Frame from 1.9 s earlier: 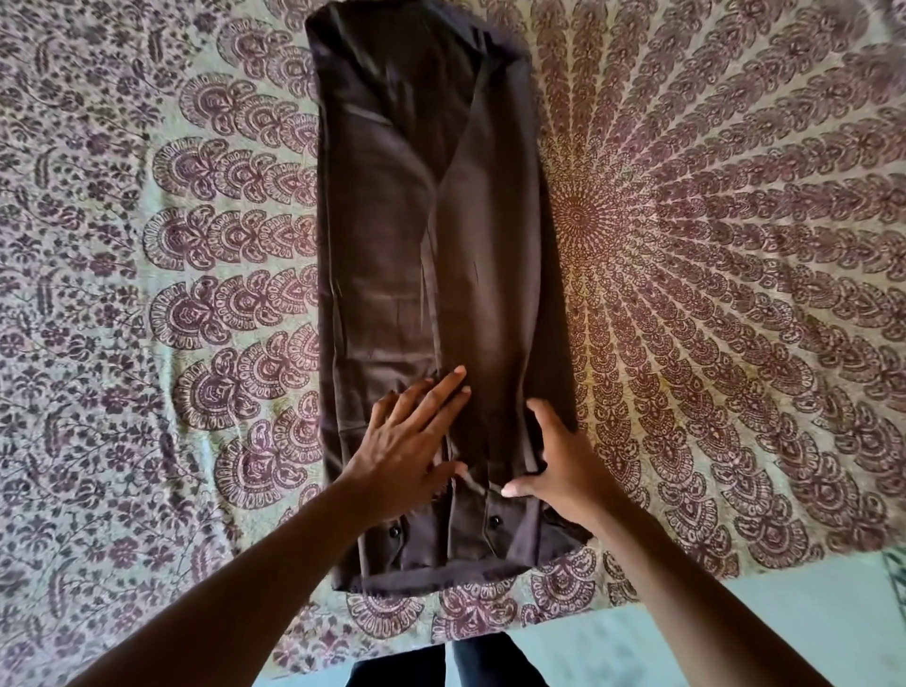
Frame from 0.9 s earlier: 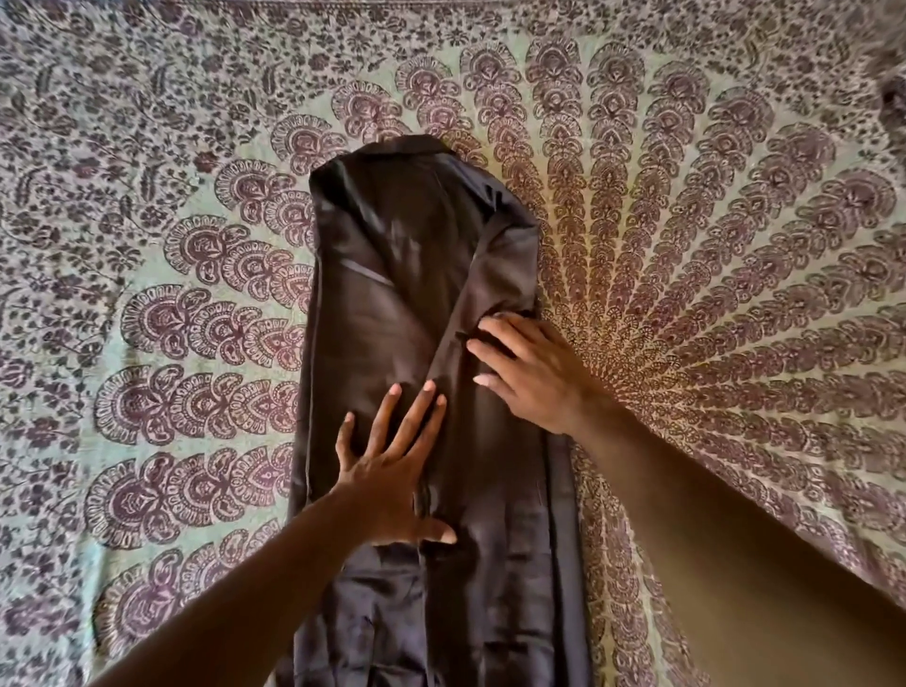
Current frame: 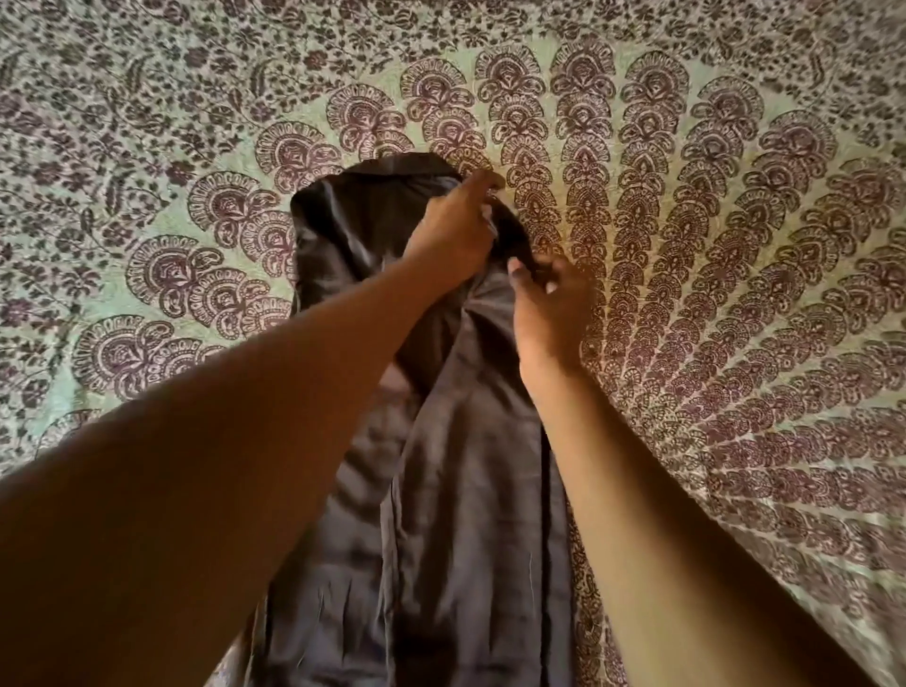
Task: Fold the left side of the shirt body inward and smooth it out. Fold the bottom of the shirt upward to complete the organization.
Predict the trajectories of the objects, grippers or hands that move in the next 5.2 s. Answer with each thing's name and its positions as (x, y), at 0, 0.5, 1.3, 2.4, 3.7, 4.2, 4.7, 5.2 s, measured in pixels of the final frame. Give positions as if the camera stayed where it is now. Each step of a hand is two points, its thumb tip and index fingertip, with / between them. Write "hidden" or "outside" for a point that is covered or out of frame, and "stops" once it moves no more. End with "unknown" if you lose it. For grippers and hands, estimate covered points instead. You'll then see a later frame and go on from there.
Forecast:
brown button-up shirt: (425, 446) (417, 434) (414, 437) (421, 420) (409, 492) (415, 513) stops
left hand: (474, 225)/(499, 194) (484, 176)/(474, 169) (484, 216)/(501, 195) (481, 240)/(484, 239) (467, 517)/(483, 453) outside/(444, 592) outside outside
right hand: (513, 263)/(516, 268) (493, 293)/(491, 303) (458, 293)/(495, 242) (494, 281)/(499, 293) (509, 605)/(523, 527) outside/(513, 607) outside/(483, 626) outside

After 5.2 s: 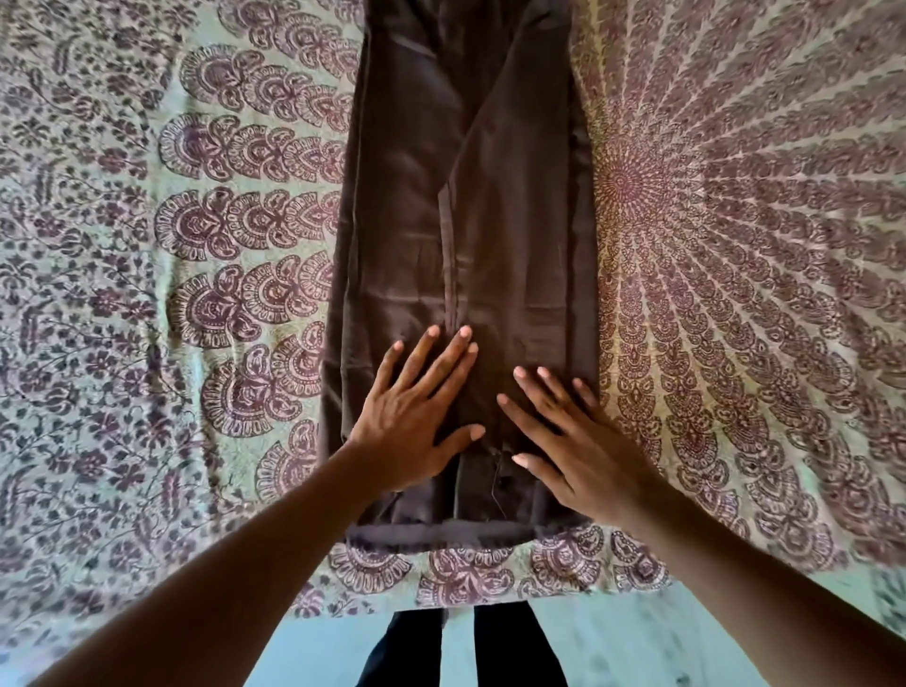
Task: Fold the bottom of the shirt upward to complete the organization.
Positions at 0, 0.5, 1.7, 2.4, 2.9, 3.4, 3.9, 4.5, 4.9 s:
brown button-up shirt: (463, 248) (465, 248) (468, 170) (469, 158) (469, 152) (469, 151) (473, 10) (465, 10) (464, 27)
left hand: (480, 424)/(469, 347) (312, 478)/(379, 434) (349, 209)/(353, 235) (425, 229)/(407, 176) (421, 231)/(400, 173) (358, 322)/(365, 284) outside outside (438, 28)/outside
right hand: (519, 451)/(506, 393) (603, 467)/(524, 439) (573, 210)/(585, 196) (461, 268)/(457, 225) (479, 254)/(482, 201) (561, 342)/(546, 275) outside outside outside

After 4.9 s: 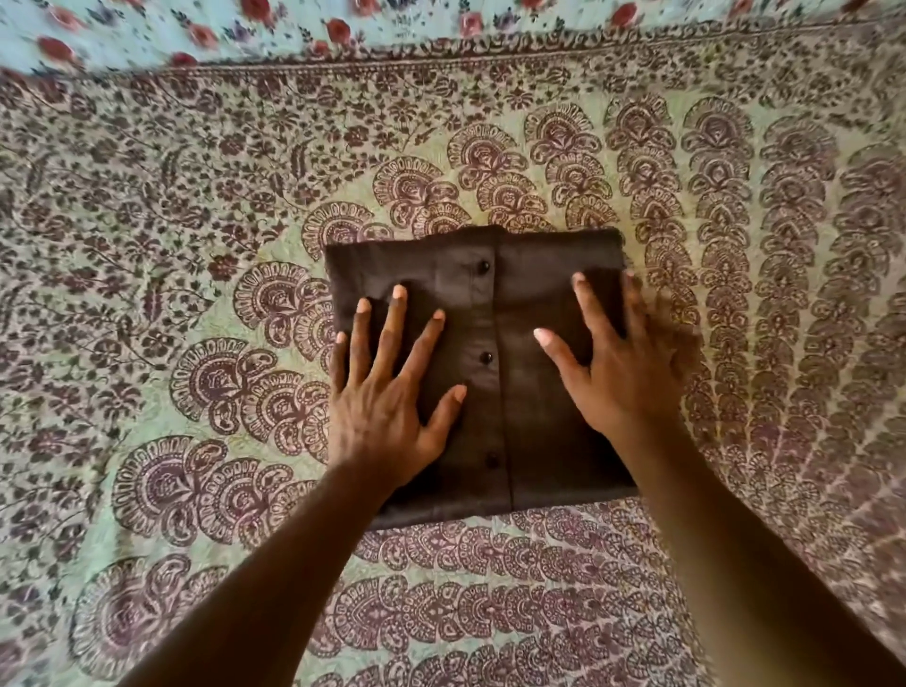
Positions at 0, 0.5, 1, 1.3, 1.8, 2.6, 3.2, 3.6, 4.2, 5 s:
brown button-up shirt: (493, 371) (499, 372) (499, 372) (500, 368) (520, 345) (281, 685) outside outside outside outside
left hand: (459, 387)/(434, 315) (455, 383)/(429, 311) (272, 420)/(319, 404) (252, 425)/(297, 404) (260, 430)/(278, 400) (3, 678)/(198, 580) outside outside outside outside
right hand: (547, 331)/(590, 278) (473, 349)/(512, 283) (380, 528)/(370, 429) (295, 441)/(353, 376) (378, 337)/(396, 310) outside unknown

